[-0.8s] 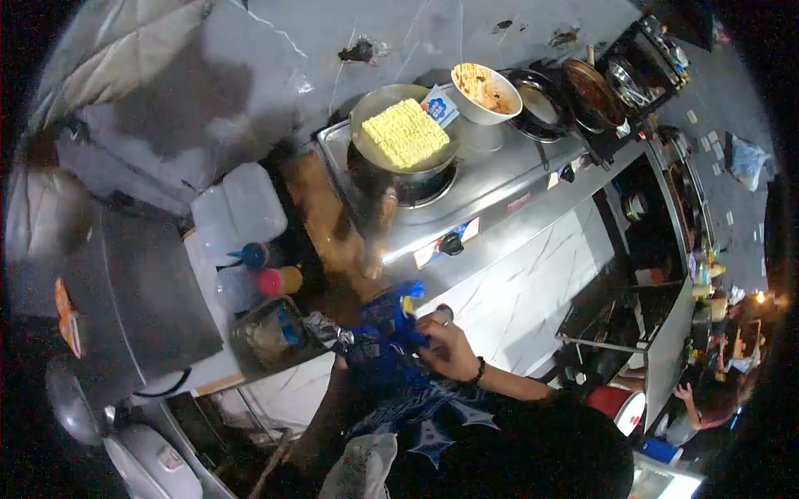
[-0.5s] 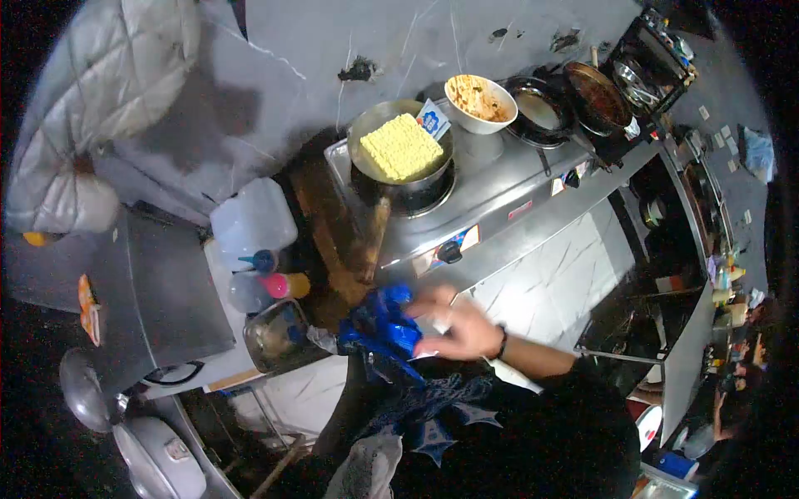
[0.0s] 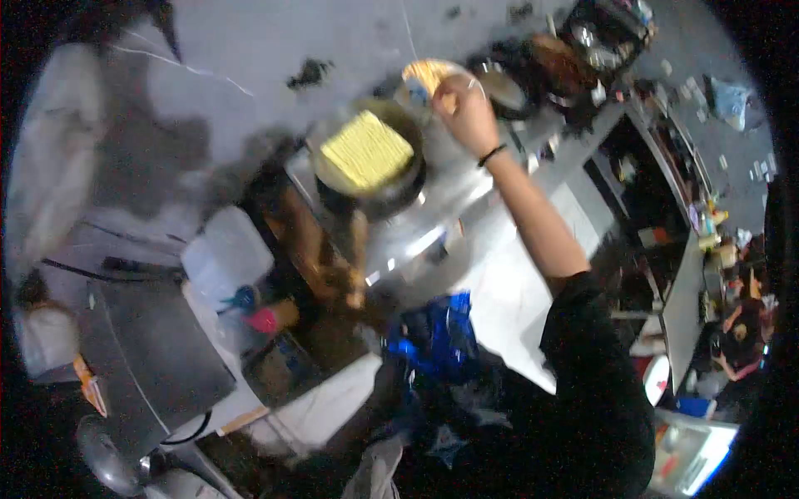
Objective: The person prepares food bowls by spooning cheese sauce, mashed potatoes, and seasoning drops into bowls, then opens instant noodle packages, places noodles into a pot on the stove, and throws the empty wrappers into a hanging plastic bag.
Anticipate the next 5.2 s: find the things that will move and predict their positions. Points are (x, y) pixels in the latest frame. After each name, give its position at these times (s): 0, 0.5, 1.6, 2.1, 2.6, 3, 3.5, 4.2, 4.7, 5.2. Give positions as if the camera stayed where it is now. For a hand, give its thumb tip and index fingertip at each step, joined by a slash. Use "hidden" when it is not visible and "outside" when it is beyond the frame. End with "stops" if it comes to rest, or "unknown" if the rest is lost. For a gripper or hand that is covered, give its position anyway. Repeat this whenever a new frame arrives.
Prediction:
crumpled blue noodle wrappers: (431, 337) (555, 298) (690, 212) (702, 202) (705, 211) (716, 215) (701, 212) (707, 197) (750, 157) (751, 182)
blue and white seasoning sachet: (419, 91) (645, 274) (681, 293) (681, 293) (681, 293) (681, 293) (681, 293) hidden hidden hidden
blue and white seasoning sachet: hidden hidden hidden hidden hidden hidden (722, 221) (722, 240) hidden hidden
left hand: (314, 359)/(339, 343) (503, 298)/(511, 292) (690, 194)/(689, 201) (702, 188)/(700, 198) (707, 200)/(704, 209) (708, 205)/(705, 213) (701, 200)/(701, 207) (700, 193)/(695, 185) (724, 131)/(724, 130) (738, 123)/(740, 120)
right hand: (443, 103)/(446, 96) (663, 280)/(666, 277) (721, 232)/(722, 229) (705, 210)/(705, 209) (707, 264)/(704, 266) (722, 215)/(724, 214) (722, 224)/(721, 228) (709, 199)/(710, 202) (748, 162)/(749, 162) (749, 187)/(751, 188)

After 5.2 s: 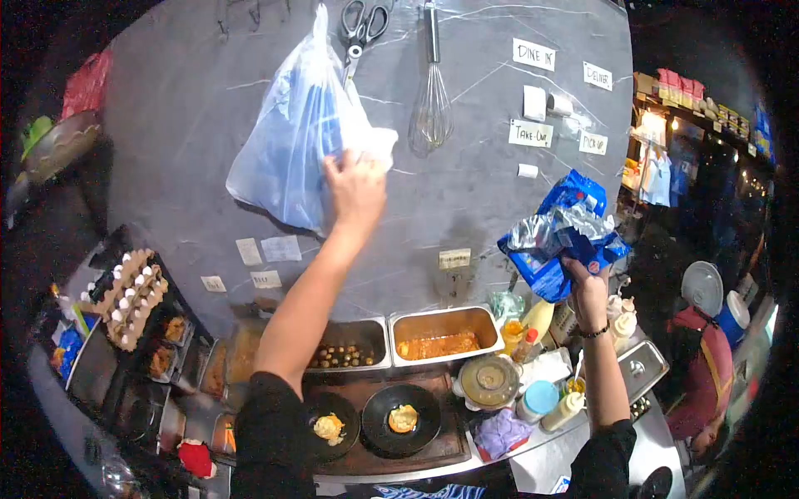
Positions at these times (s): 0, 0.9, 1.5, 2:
crumpled blue noodle wrappers: (562, 237) (340, 54) (308, 51) (295, 79)
left hand: (381, 177)/(374, 157) (251, 187)/(245, 180) (293, 178)/(286, 171) (259, 179)/(256, 174)
right hand: (571, 265)/(578, 247) (349, 65)/(388, 44) (307, 65)/(316, 57) (318, 91)/(322, 88)

